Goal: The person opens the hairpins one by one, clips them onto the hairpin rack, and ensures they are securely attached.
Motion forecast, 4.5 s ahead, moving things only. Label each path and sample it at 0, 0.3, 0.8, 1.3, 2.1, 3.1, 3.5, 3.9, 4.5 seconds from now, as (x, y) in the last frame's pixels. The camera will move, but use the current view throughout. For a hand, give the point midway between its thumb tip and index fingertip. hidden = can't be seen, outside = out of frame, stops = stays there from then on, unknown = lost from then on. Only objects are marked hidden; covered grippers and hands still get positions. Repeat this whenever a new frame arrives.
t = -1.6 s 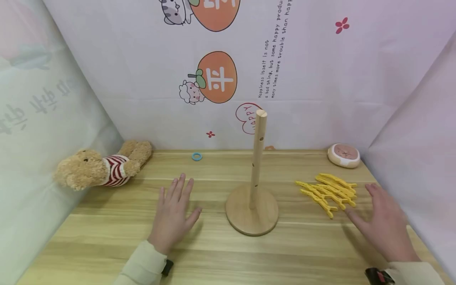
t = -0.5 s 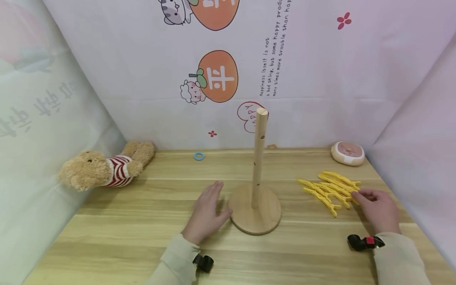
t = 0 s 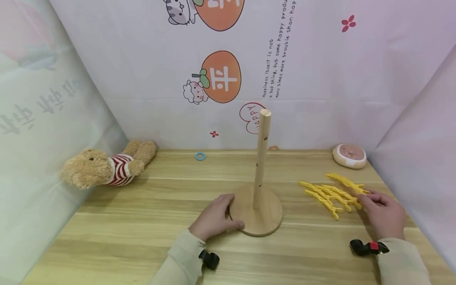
yellow hair clip: (348, 184) (346, 183) (332, 185) (312, 188) (293, 193) (270, 207) (267, 207) (259, 207) (253, 208)
right hand: (363, 195) (362, 192) (350, 192) (333, 196) (313, 196) (287, 210) (284, 213) (275, 212) (268, 212)

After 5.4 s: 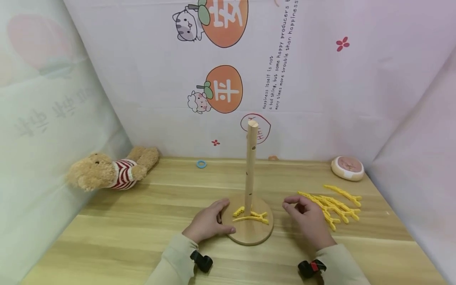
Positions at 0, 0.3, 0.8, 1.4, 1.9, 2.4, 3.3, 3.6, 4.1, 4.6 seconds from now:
yellow hair clip: (343, 192) (343, 192) (343, 192) (343, 192) (344, 192) (344, 195) (358, 204) (362, 202) (351, 186) (327, 181)
right hand: (288, 202) (307, 197) (334, 193) (354, 193) (359, 200) (363, 205) (374, 215) (376, 213) (367, 198) (341, 191)

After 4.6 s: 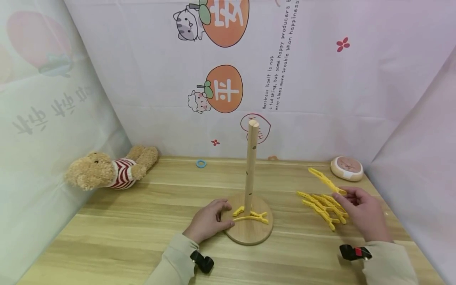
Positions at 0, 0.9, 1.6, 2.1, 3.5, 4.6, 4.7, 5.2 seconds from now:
yellow hair clip: (327, 181) (290, 192) (272, 202) (261, 209) (251, 209) stops
right hand: (340, 192) (305, 203) (287, 211) (274, 217) (264, 218) (269, 211) (271, 210) (295, 206)

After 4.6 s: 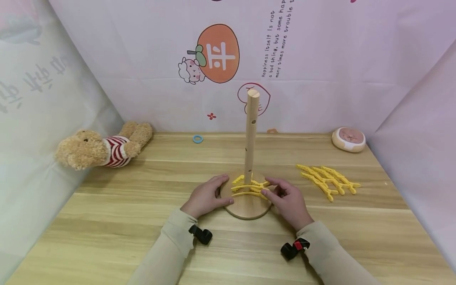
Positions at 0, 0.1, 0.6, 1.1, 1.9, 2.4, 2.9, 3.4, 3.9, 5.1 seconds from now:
yellow hair clip: (341, 177) (341, 177) (341, 177) (341, 177) (341, 177) (349, 167) (333, 163) (309, 166) (284, 175) (258, 179)
right hand: (268, 185) (270, 183) (294, 180) (344, 174) (359, 186) (364, 178) (349, 174) (326, 178) (304, 187) (278, 190)

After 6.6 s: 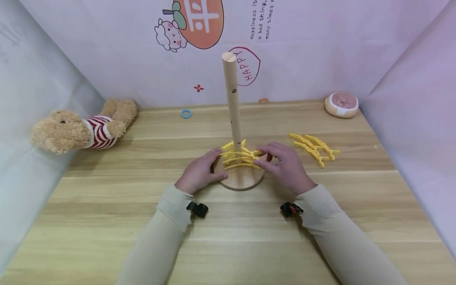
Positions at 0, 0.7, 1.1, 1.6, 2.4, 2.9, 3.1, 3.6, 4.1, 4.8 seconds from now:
yellow hair clip: (322, 145) (322, 145) (322, 145) (322, 145) (322, 145) (324, 145) (327, 142) (331, 130) (313, 125) (289, 133)
right hand: (259, 156) (261, 153) (265, 152) (299, 145) (339, 152) (338, 154) (342, 150) (346, 138) (330, 136) (308, 143)

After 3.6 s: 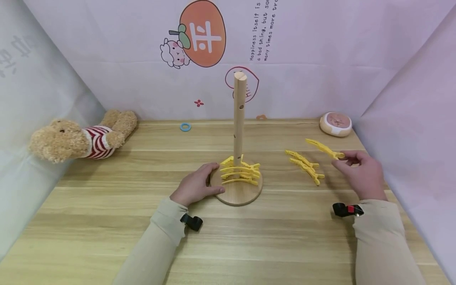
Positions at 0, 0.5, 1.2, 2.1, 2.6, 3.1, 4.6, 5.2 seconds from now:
yellow hair clip: (326, 149) (309, 143) (286, 150) (255, 161) (249, 161) (243, 161) stops
right hand: (341, 157) (325, 154) (304, 160) (275, 172) (268, 172) (261, 170) (264, 169) (286, 164)

